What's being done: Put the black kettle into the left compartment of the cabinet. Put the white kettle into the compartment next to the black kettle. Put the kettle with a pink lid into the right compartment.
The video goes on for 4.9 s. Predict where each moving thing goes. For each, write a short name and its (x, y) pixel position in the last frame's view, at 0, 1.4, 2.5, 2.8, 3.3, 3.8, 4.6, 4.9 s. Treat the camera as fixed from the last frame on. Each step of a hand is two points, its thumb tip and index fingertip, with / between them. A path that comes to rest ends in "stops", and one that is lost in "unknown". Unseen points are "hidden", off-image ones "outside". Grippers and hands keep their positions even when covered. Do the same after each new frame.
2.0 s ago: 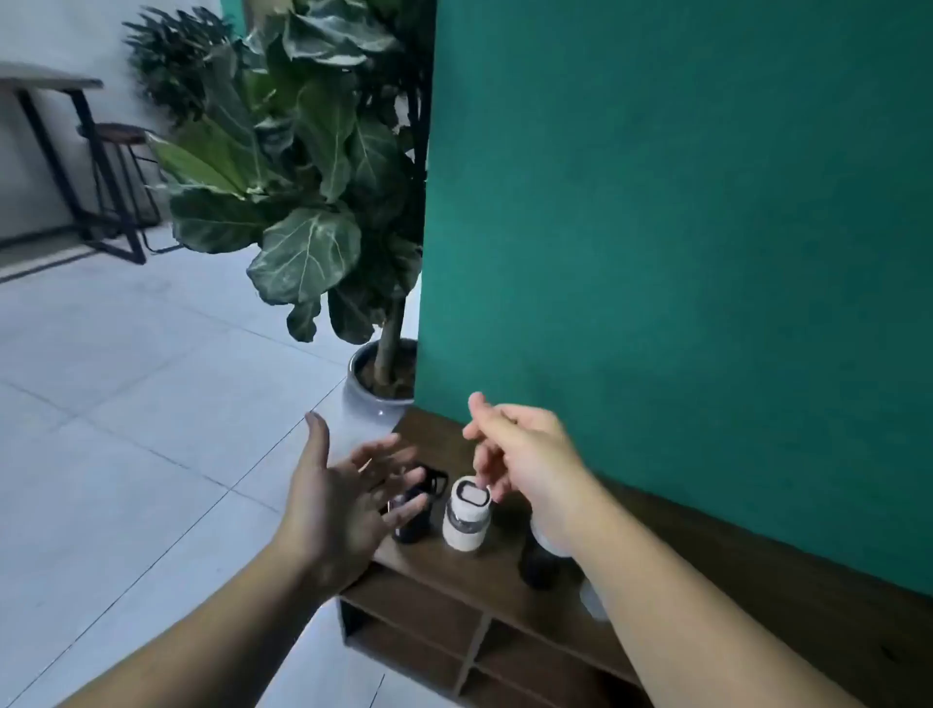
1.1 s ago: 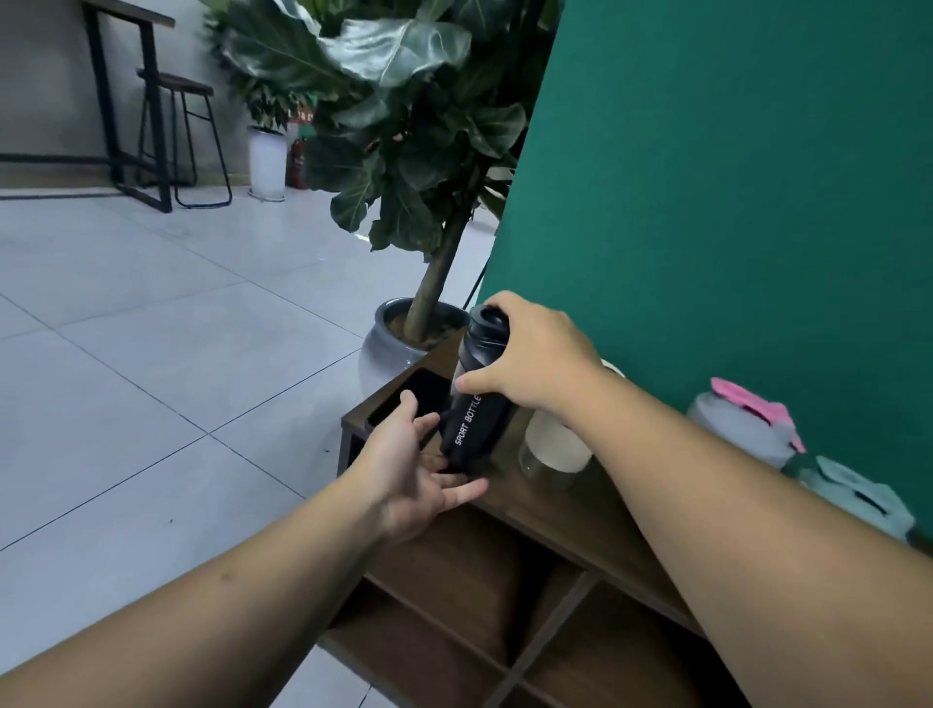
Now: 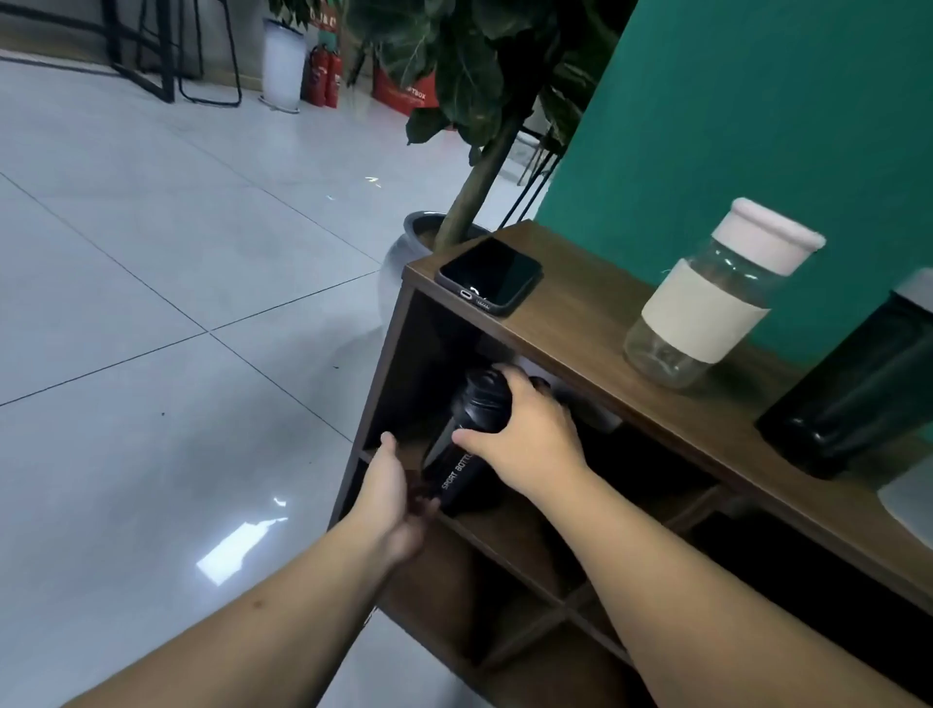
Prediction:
black sport bottle: (466, 445) hidden (469, 424) stops
glass bottle with white sleeve and lid: (710, 304) (711, 299) (551, 494) (501, 533) (538, 475) (537, 470) stops
dark shaker with pink lid: (860, 387) (860, 387) (860, 387) (860, 387) (860, 387) (860, 387) (860, 387) (874, 375)
left hand: (396, 435)/(435, 452) (636, 300)/(672, 349) (473, 452)/(520, 526) (450, 500)/(496, 539) (474, 451)/(526, 484) (479, 445)/(522, 477) (881, 340)/(844, 380) (886, 317)/(835, 365)
right hand: (451, 433)/(491, 367) (833, 203)/(866, 166) (604, 448)/(659, 370) (519, 505)/(586, 456) (538, 453)/(586, 434) (533, 452)/(587, 429) outside (892, 327)/outside

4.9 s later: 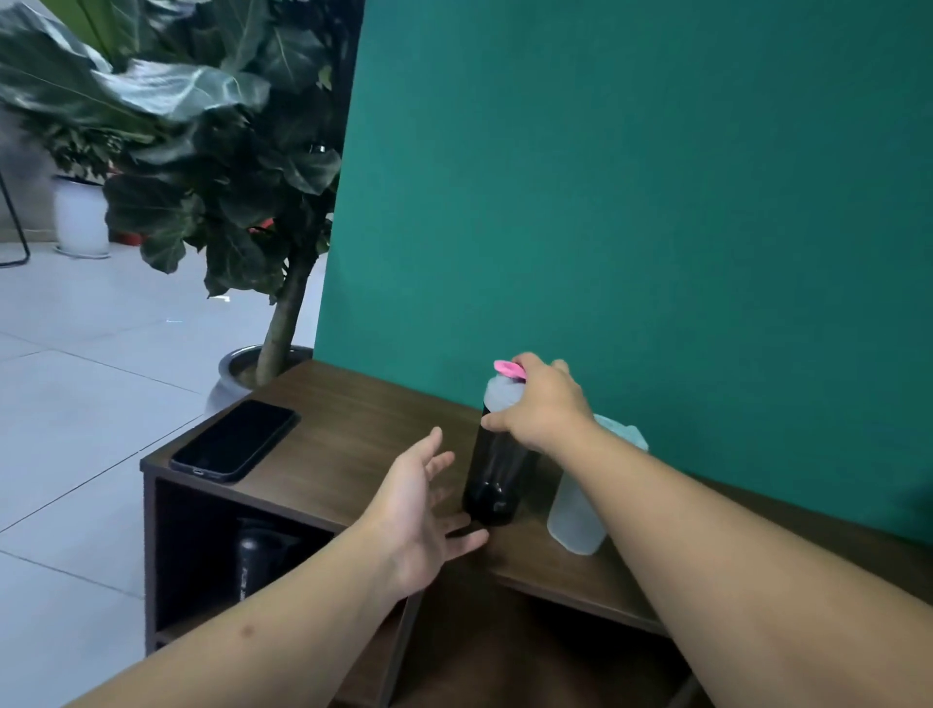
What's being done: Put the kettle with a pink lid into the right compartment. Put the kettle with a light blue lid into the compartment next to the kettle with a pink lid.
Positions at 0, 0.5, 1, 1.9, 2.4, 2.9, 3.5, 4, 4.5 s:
dark shaker with pink lid: (501, 447) (504, 577) (490, 704) (475, 606) stops
frosted shaker with light blue lid: (588, 499) (588, 499) (588, 499) (588, 499) (588, 499) (588, 499) (600, 496) outside (569, 658)
left hand: (441, 433)/(457, 456) (444, 591)/(468, 619) outside (445, 642)/(468, 632) (442, 636)/(465, 633) (571, 560)/(601, 573) (570, 494)/(575, 508) outside (509, 656)/(555, 674)
right hand: (476, 425)/(509, 381) (488, 557)/(525, 456) outside/(516, 632) (449, 608)/(490, 603) (449, 621)/(498, 586) (609, 508)/(638, 465) (582, 482)/(614, 424) outside/(632, 662) (550, 641)/(594, 600)

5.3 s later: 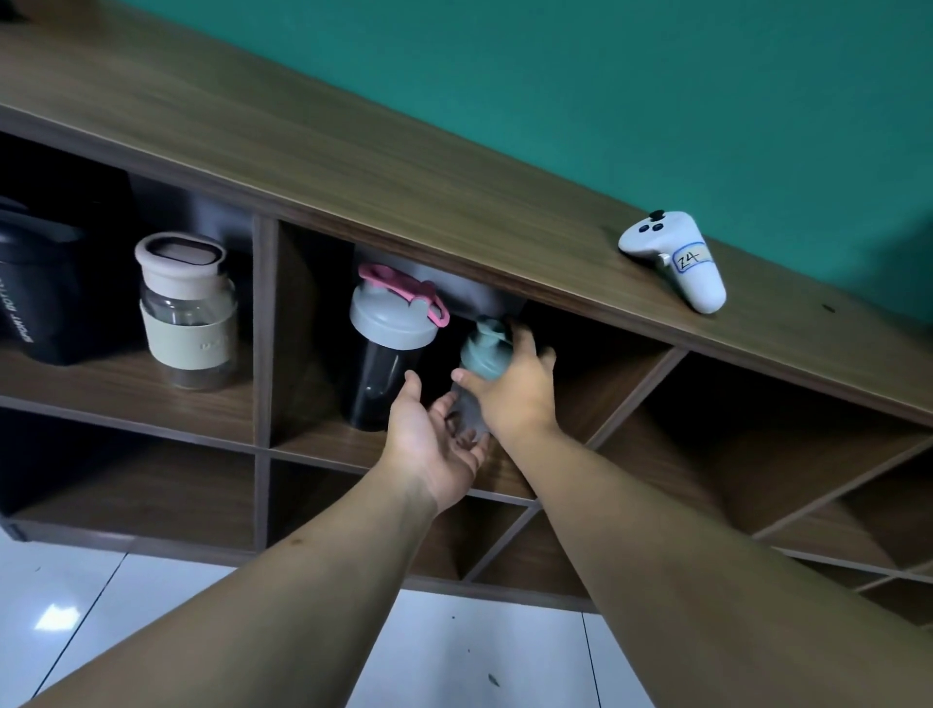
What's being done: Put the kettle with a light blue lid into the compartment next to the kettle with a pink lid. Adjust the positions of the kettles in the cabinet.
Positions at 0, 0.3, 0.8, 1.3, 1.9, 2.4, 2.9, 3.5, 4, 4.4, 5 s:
left hand: (415, 369)/(473, 384) (418, 375)/(473, 383) (424, 373)/(457, 382) (433, 383)/(462, 389) (355, 376)/(339, 375) (348, 355)/(364, 356) (332, 356)/(352, 346) (266, 396)/(326, 441) (42, 304)/(123, 315) (65, 275)/(183, 291) (29, 287)/(125, 313)
right hand: (449, 373)/(504, 324) (454, 376)/(505, 327) (464, 393)/(552, 372) (471, 439)/(506, 379) (414, 396)/(433, 367) (384, 363)/(420, 335) (382, 374)/(415, 334) (336, 438)/(313, 443) (115, 366)/(194, 307) (147, 384)/(205, 301) (146, 380)/(188, 332)

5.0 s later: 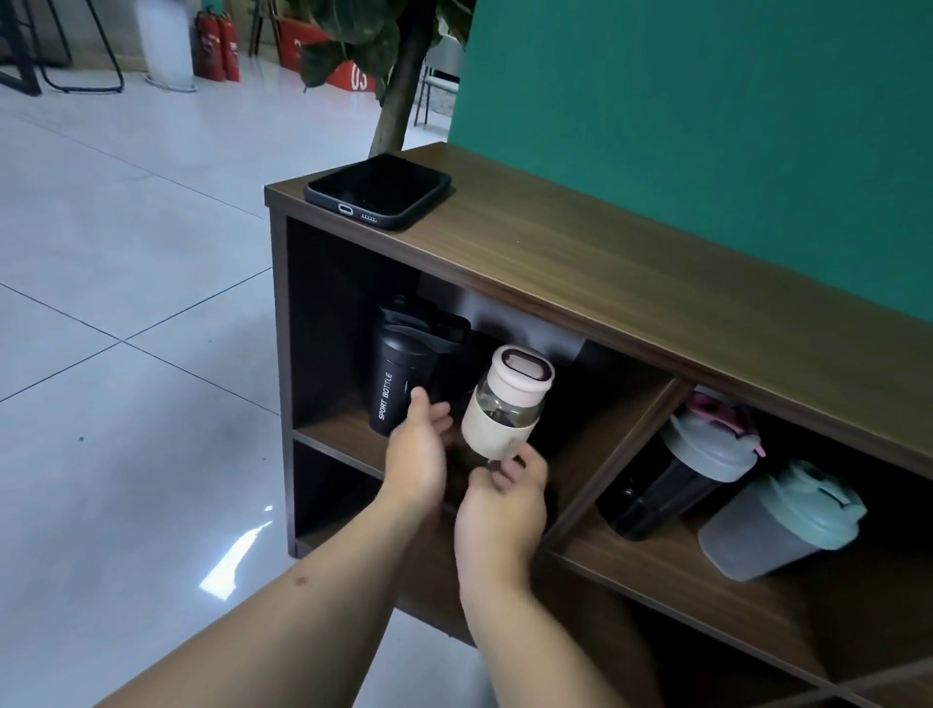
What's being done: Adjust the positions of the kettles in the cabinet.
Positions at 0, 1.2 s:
left hand: (413, 386)/(454, 406) (360, 358)/(403, 372)
right hand: (483, 477)/(511, 434) (390, 442)/(428, 389)

